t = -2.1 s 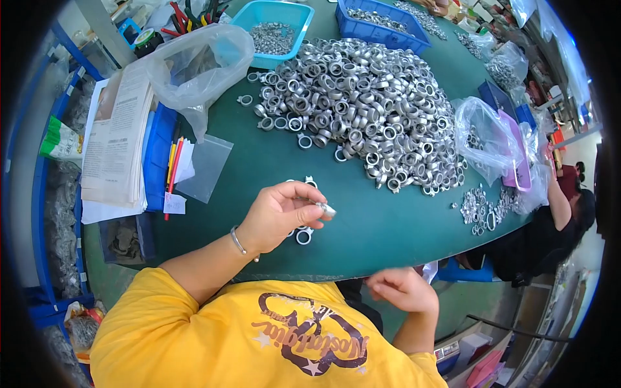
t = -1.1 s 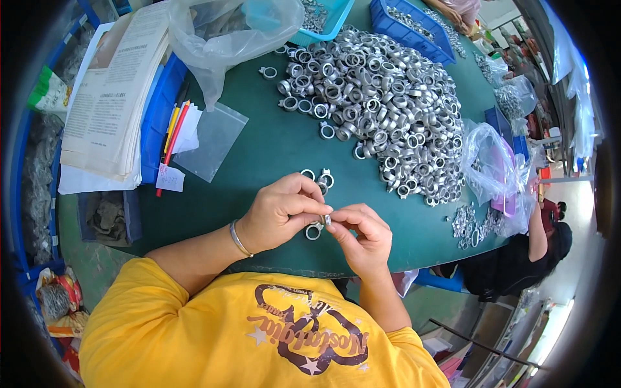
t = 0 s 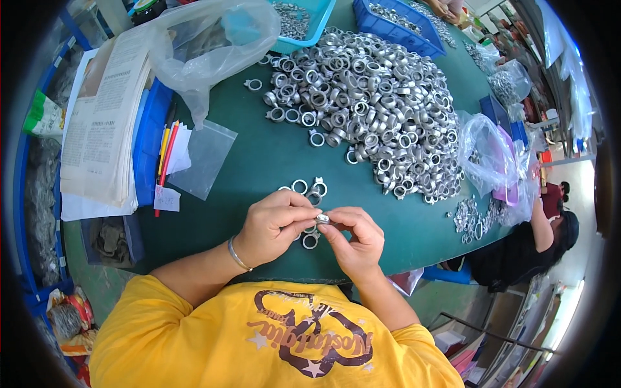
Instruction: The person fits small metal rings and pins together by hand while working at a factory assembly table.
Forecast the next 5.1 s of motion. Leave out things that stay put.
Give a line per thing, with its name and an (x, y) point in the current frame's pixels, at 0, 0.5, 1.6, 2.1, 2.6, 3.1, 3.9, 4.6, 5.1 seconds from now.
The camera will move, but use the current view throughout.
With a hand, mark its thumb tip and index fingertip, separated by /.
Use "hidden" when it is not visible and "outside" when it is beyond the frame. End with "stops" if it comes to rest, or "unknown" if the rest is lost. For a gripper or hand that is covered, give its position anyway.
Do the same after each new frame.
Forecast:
silver metal ring: (313, 198) (313, 198) (318, 221) (320, 224) (320, 225) (321, 226) (327, 223) (311, 210) (295, 193)
left hand: (311, 221)/(315, 212) (291, 200)/(296, 189) (311, 231)/(310, 223) (314, 233)/(313, 227) (313, 235)/(314, 227) (313, 235)/(313, 229) (311, 230)/(317, 217) (300, 203)/(310, 195) (274, 176)/(302, 183)
right hand: (322, 225)/(329, 215) (463, 166)/(461, 161) (324, 215)/(321, 206) (334, 216)/(318, 210) (331, 217)/(312, 212) (336, 215)/(314, 213) (325, 235)/(341, 214) (318, 218)/(322, 211) (325, 196)/(328, 191)

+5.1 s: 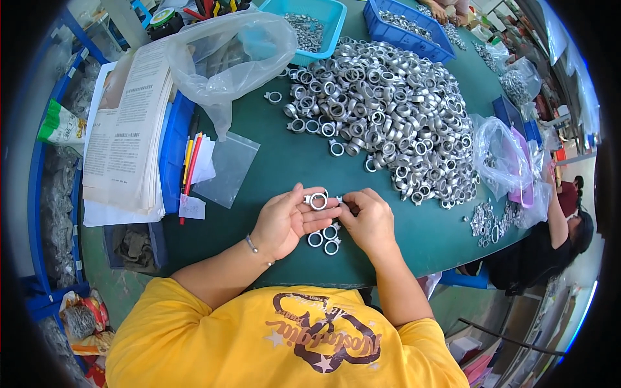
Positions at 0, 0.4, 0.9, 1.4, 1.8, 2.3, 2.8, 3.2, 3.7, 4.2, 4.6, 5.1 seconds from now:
silver metal ring: (317, 201) (305, 213) hidden hidden hidden hidden hidden hidden hidden hidden hidden hidden
silver metal ring: (341, 202) (348, 213) (340, 224) (344, 225) (346, 224) (335, 220) (335, 227) (306, 192) (294, 201) (295, 200) hidden hidden
silver metal ring: (321, 195) (321, 195) (321, 195) (321, 195) (321, 195) (321, 195) (321, 195) (321, 195) (324, 194) (323, 198) (325, 202) (328, 210)
left hand: (297, 184)/(324, 191) (324, 214)/(327, 206) (334, 236)/(333, 228) (332, 233)/(332, 224) (331, 228)/(332, 220) (324, 212)/(332, 213) (327, 219)/(333, 216) (306, 193)/(311, 181) (322, 211)/(314, 196) (316, 205)/(315, 185) (318, 215)/(319, 200) (321, 220)/(319, 206)
right hand: (346, 203)/(348, 199) (350, 210)/(349, 202) (356, 214)/(346, 205) (354, 226)/(346, 212) (351, 235)/(357, 215) (335, 231)/(355, 213) (338, 234)/(360, 223) (356, 205)/(359, 196) (329, 189)/(329, 184) (327, 213)/(334, 204) (328, 208)/(340, 198) (334, 206)/(347, 204)

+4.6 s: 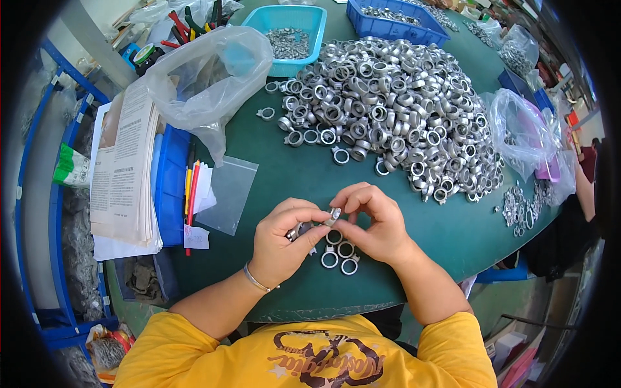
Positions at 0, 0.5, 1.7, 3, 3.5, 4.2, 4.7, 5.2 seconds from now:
silver metal ring: (333, 216) (337, 224) (314, 210) hidden hidden hidden hidden hidden
silver metal ring: (334, 237) (334, 237) (334, 237) (330, 217) (329, 216) (331, 216) (352, 205) (338, 171)
bunch of silver metal rings: (296, 231) (305, 236) (303, 225) (297, 224) (296, 229) (288, 220) (264, 207) (276, 207)
left hand: (327, 232)/(325, 215) (332, 237)/(326, 221) (297, 200)/(314, 192) (326, 226)/(320, 210) (326, 231)/(318, 216) (314, 214)/(316, 210) (289, 195)/(287, 190) (301, 197)/(298, 187)
right hand: (338, 223)/(348, 209) (343, 220)/(356, 214) (339, 213)/(342, 207) (336, 232)/(337, 219) (336, 228)/(343, 215) (340, 226)/(345, 216) (360, 199)/(359, 194) (340, 181)/(343, 175)

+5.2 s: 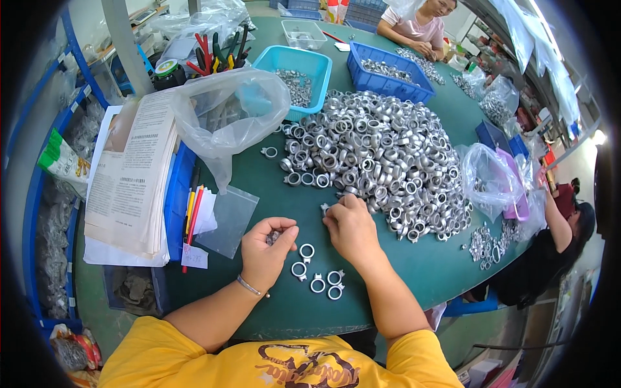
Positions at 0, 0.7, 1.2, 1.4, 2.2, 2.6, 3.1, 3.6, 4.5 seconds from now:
silver metal ring: (327, 210) (338, 236) (332, 232) hidden hidden hidden hidden hidden hidden
silver metal ring: (307, 251) (307, 251) (307, 251) (307, 251) (319, 235) (314, 240) (314, 239) (313, 239) (318, 234)
bunch of silver metal rings: (274, 237) (265, 232) (269, 234) (269, 235) (282, 247) stops
left hand: (296, 230)/(294, 221) (285, 220)/(287, 213) (290, 224)/(290, 219) (290, 225)/(290, 219) (303, 242)/(305, 233) (308, 244)/(303, 232) (308, 246)/(305, 243) (309, 248)/(305, 245) (309, 246)/(303, 234)
right hand: (328, 219)/(332, 214) (339, 217)/(346, 210) (343, 231)/(340, 226) (332, 237)/(325, 231) (322, 241)/(325, 229) (320, 252)/(320, 243) (319, 248)/(315, 243) (317, 249)/(318, 242) (328, 241)/(334, 219)

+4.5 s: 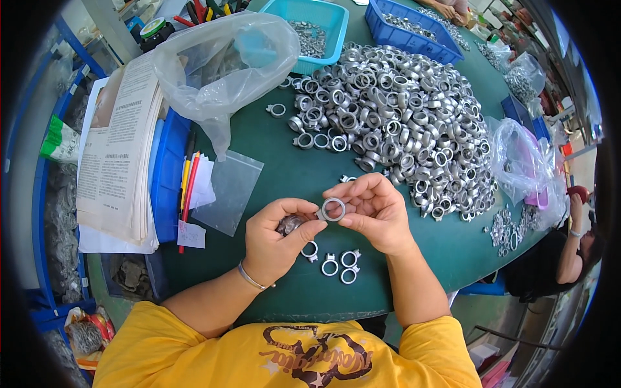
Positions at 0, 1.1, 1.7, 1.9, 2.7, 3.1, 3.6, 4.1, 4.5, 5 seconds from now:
silver metal ring: (333, 210) (300, 197) hidden hidden hidden hidden hidden hidden hidden hidden
silver metal ring: (310, 249) (310, 249) (331, 201) (329, 204) (326, 211) (327, 212) (326, 214) (326, 211) (331, 208) (319, 231)
bunch of silver metal rings: (289, 225) (286, 215) (290, 227) (293, 229) (288, 226) (288, 226) (287, 227) (289, 225) (290, 223) (304, 244)
left hand: (321, 223)/(315, 209) (281, 185)/(302, 192) (311, 207)/(310, 212) (313, 207)/(315, 215) (320, 223)/(320, 221) (322, 227)/(320, 224) (322, 227)/(322, 221) (323, 227)/(322, 214) (321, 222)/(317, 207) (309, 207)/(325, 212)
right hand: (344, 219)/(352, 193) (335, 216)/(338, 205) (335, 207)/(337, 199) (330, 218)/(333, 209) (333, 224)/(328, 197) (333, 222)/(327, 200) (333, 222)/(326, 201) (334, 219)/(331, 195) (335, 220)/(333, 195) (351, 234)/(348, 225)

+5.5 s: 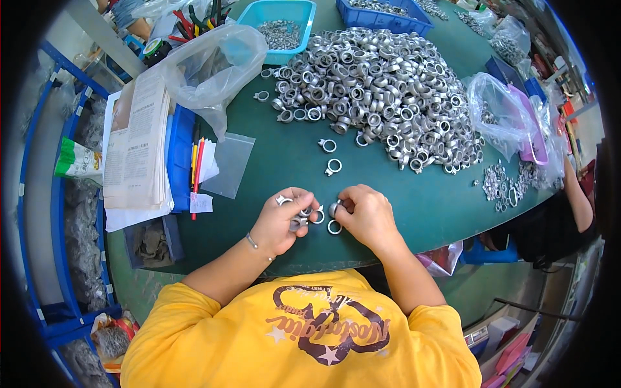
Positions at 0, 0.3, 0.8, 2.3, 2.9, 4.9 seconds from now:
silver metal ring: (336, 209) (330, 220) (337, 223) (335, 224) (335, 225) hidden
bunch of silver metal rings: (298, 215) (303, 222) (310, 237) (304, 225) (305, 225) (448, 261)
left hand: (306, 193)/(310, 197) (327, 227)/(327, 224) (332, 233)/(333, 227) (328, 221)/(330, 216) (331, 223)/(333, 216) (290, 182)/(279, 206)
right hand: (340, 207)/(344, 200) (341, 216)/(338, 205) (352, 209)/(332, 213) (340, 226)/(338, 222) (333, 235)/(338, 218) (451, 253)/(450, 248)

